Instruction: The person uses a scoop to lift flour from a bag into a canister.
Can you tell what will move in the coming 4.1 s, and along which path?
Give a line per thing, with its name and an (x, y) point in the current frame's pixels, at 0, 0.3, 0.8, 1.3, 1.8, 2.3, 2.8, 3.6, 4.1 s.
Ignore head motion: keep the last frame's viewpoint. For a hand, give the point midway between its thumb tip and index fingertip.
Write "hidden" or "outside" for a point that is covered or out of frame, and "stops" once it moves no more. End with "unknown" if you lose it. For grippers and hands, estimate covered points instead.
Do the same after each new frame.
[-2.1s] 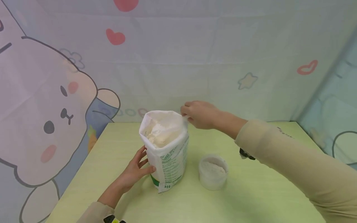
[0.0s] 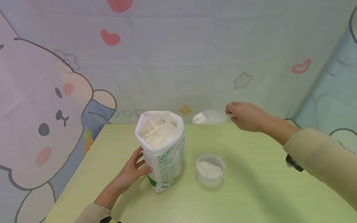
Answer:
translucent plastic scoop: (211, 117) (215, 125) (217, 141) (218, 148) (216, 148) (218, 146) (219, 145) (214, 133) hidden
right hand: (226, 117) (228, 124) (228, 132) (226, 132) (224, 131) (225, 130) (230, 135) (228, 129) unknown

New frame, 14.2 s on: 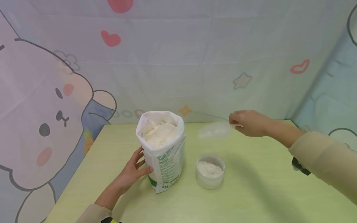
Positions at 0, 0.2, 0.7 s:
translucent plastic scoop: (216, 130) (213, 120) hidden
right hand: (229, 126) (228, 118) unknown

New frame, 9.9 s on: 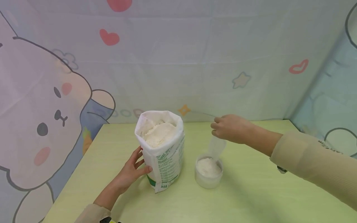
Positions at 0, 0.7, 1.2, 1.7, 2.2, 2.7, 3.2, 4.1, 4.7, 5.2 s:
translucent plastic scoop: (216, 147) (214, 150) (214, 151) (216, 151) (215, 146) (216, 140) (217, 138) (228, 146) (232, 148) (231, 150)
right hand: (221, 130) (215, 133) (215, 135) (219, 136) (223, 131) (229, 133) (231, 141) (238, 150) (241, 152) (240, 154)

